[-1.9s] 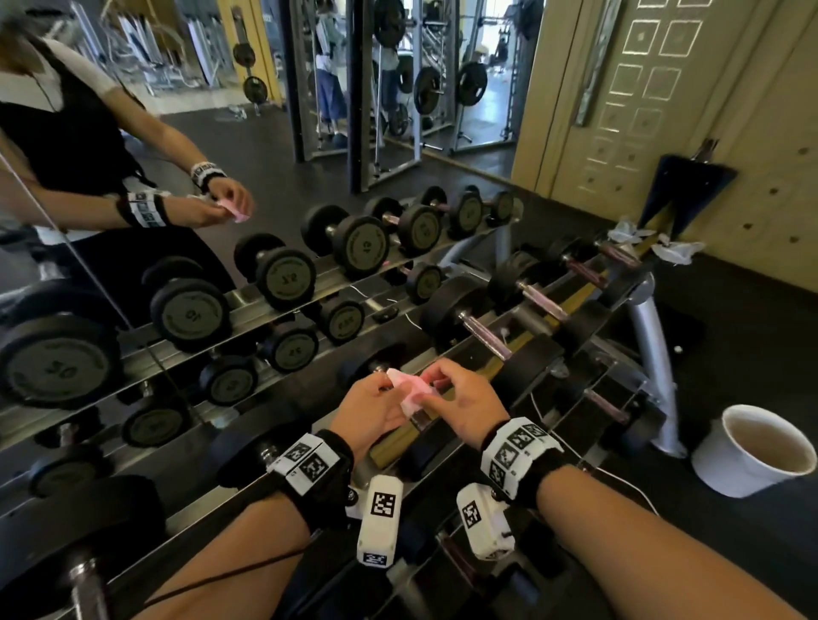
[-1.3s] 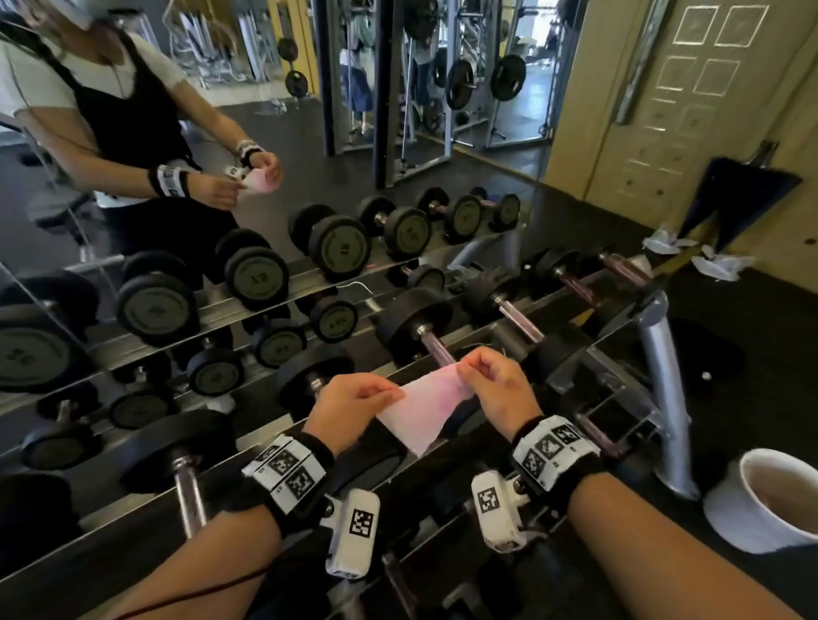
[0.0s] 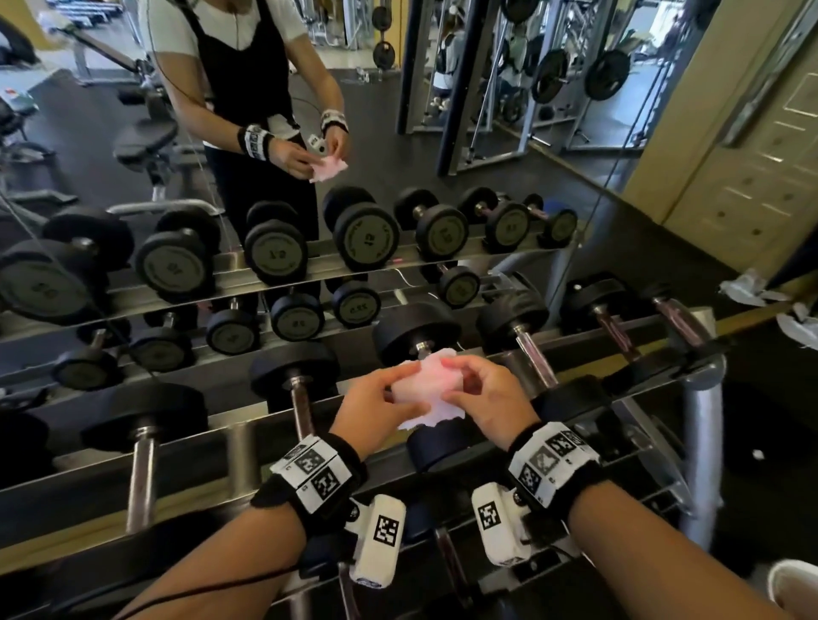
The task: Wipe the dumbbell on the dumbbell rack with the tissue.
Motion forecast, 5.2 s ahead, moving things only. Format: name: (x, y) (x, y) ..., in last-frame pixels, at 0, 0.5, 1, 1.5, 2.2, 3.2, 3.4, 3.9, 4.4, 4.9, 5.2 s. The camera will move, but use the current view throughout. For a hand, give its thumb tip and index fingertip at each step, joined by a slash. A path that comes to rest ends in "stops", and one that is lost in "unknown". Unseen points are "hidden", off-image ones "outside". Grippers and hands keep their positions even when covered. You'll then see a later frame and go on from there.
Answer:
pink tissue: (431, 387) (424, 395) (403, 395) (417, 363) (412, 364) (430, 414) (412, 396) (420, 387) (411, 377) (416, 407) (429, 410)
left hand: (426, 408)/(418, 368) (412, 389)/(403, 393) (392, 381)/(397, 374) (417, 364)/(420, 346) (417, 366)/(424, 360) (430, 418)/(453, 417) (415, 396)/(426, 389) (417, 375)/(424, 374) (412, 374)/(417, 365) (427, 392)/(431, 396) (434, 403)/(445, 408)
right hand: (445, 398)/(439, 365) (444, 381)/(447, 381) (465, 390)/(464, 377) (466, 421)/(477, 395) stops

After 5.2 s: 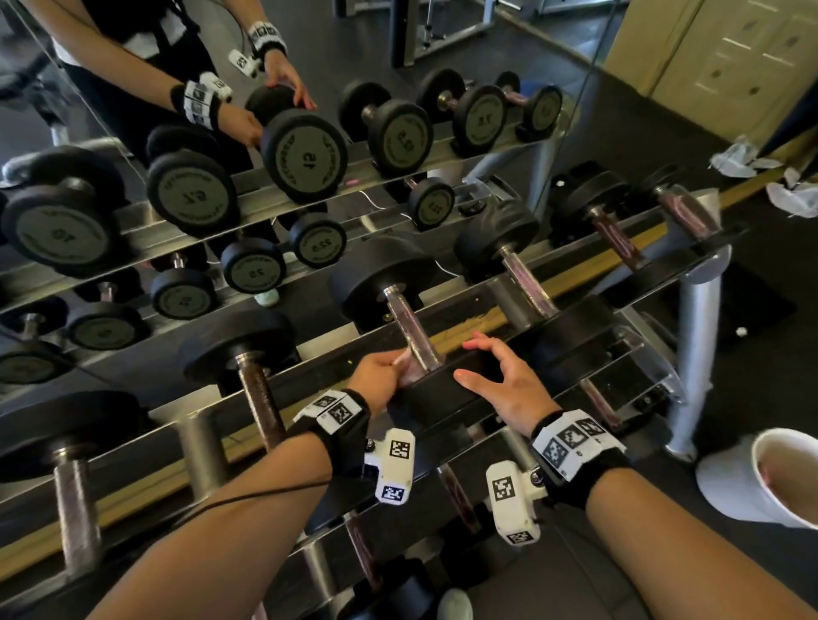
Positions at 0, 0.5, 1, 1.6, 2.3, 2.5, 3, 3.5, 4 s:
pink tissue: (408, 367) (395, 308) (422, 313) (418, 310) (426, 334) (426, 337) (433, 349) (422, 320) (432, 301)
left hand: (413, 358)/(427, 360) (383, 313)/(401, 292) (415, 331)/(432, 320) (410, 323)/(429, 316) (407, 344)/(442, 333) (425, 351)/(425, 331) (419, 338)/(443, 344) (412, 306)/(438, 309) (416, 298)/(452, 294)
right hand: (455, 376)/(461, 349) (455, 377)/(466, 345) (462, 375)/(478, 341) stops

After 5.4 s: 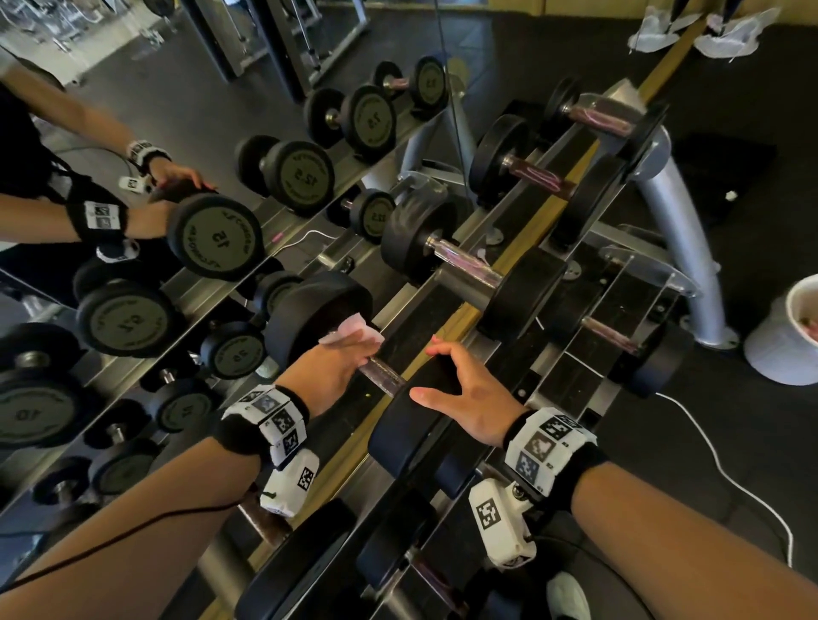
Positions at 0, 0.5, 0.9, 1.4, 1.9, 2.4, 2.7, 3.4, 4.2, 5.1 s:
pink tissue: (353, 332) (372, 348) (353, 333) (360, 335) (381, 350) (355, 338) (362, 349) (379, 367) (409, 316) (435, 261)
left hand: (353, 362)/(379, 338) (371, 382)/(407, 362) (371, 368)/(385, 356) (351, 354)/(381, 331) (364, 351)/(387, 333) (355, 358)/(377, 328) (361, 376)/(394, 353) (363, 388)/(388, 375) (388, 306)/(404, 291) (436, 262)/(426, 253)
right hand: (414, 395)/(424, 350) (414, 394)/(424, 351) (413, 394)/(424, 352) (413, 394)/(424, 352) (414, 394)/(424, 353) (415, 396)/(423, 351) (415, 394)/(423, 352) (414, 391)/(424, 355) (479, 299)/(465, 292) (529, 267)/(513, 263)

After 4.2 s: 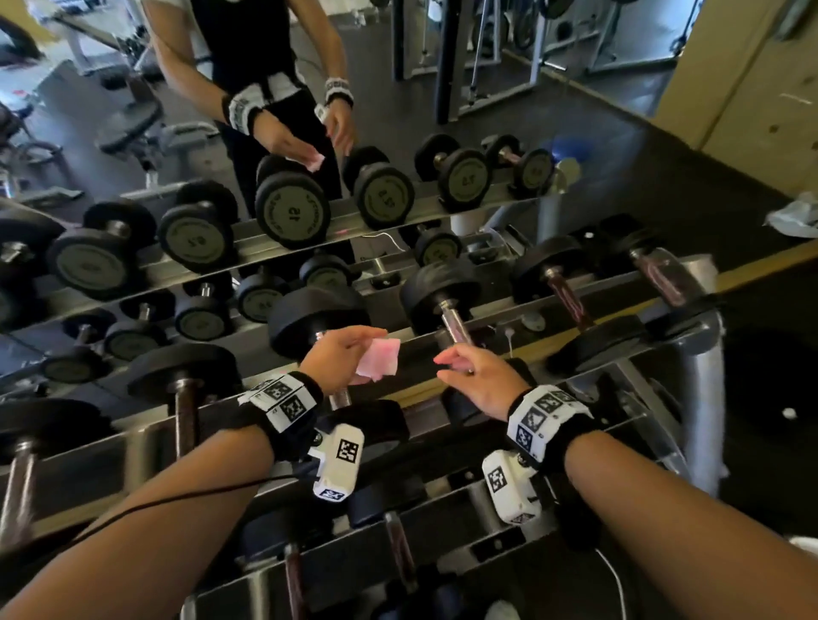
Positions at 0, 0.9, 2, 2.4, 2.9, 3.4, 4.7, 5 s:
pink tissue: (378, 358) (437, 324) (463, 356) (446, 342) (464, 369) (441, 326) (451, 322) (464, 343)
left hand: (366, 341)/(386, 337) (437, 325)/(435, 313) (467, 361)/(478, 357) (448, 347)/(462, 336) (462, 373)/(481, 371) (443, 325)/(447, 315) (456, 335)/(465, 321) (464, 353)/(474, 347)
right hand: (438, 377)/(434, 365) (505, 374)/(496, 362) (507, 372)/(500, 358) (507, 372)/(499, 357) (507, 371)/(500, 359) (508, 373)/(499, 361) (507, 372)/(504, 356) (507, 371)/(506, 354)

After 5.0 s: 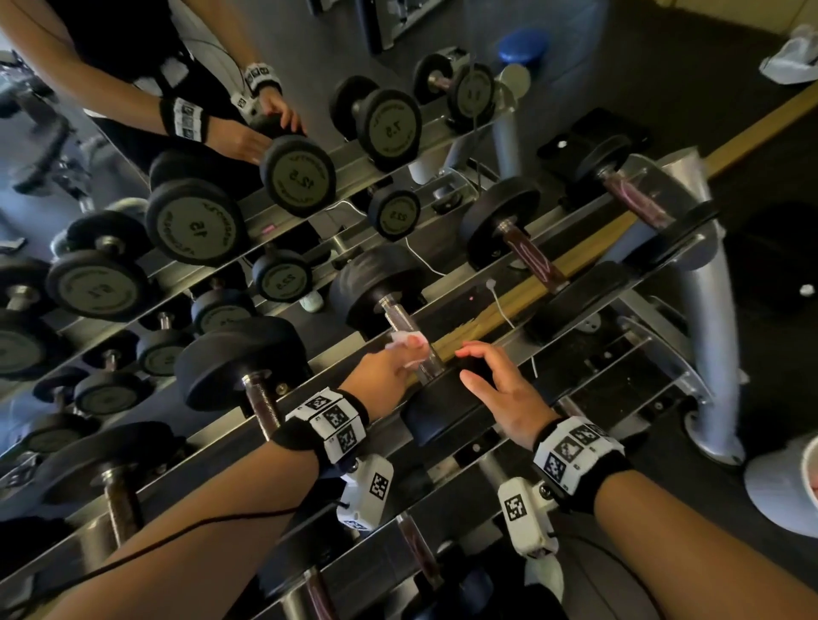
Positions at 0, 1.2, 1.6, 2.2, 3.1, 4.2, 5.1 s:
pink tissue: (410, 348) (412, 315) (427, 308) (435, 339) (429, 338) (430, 323) (410, 367)
left hand: (411, 362)/(424, 347) (416, 332)/(426, 326) (428, 316)/(442, 314) (420, 374)/(449, 347) (427, 322)/(440, 330) (418, 333)/(445, 338) (407, 362)/(425, 366)
right hand: (461, 377)/(456, 357) (465, 376)/(477, 345) stops

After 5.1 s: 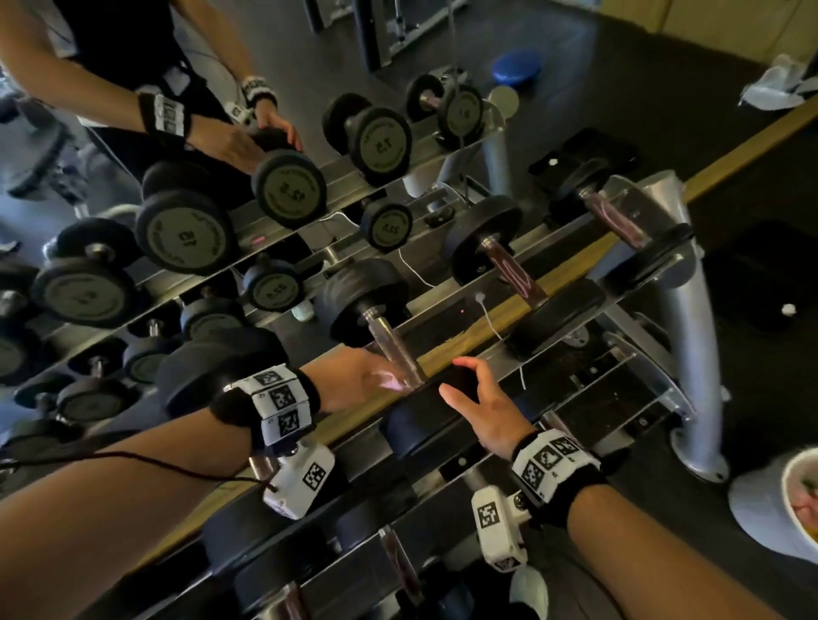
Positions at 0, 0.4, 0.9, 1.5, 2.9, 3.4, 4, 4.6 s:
pink tissue: (390, 380) (364, 369) (371, 354) (378, 357) (374, 374) (378, 385) (375, 360) (387, 379)
left hand: (387, 374)/(405, 379) (355, 364)/(356, 339) (372, 358)/(364, 337) (378, 346)/(384, 338) (369, 380)/(349, 356) (368, 387)/(345, 354) (376, 346)/(366, 335) (383, 381)/(378, 355)

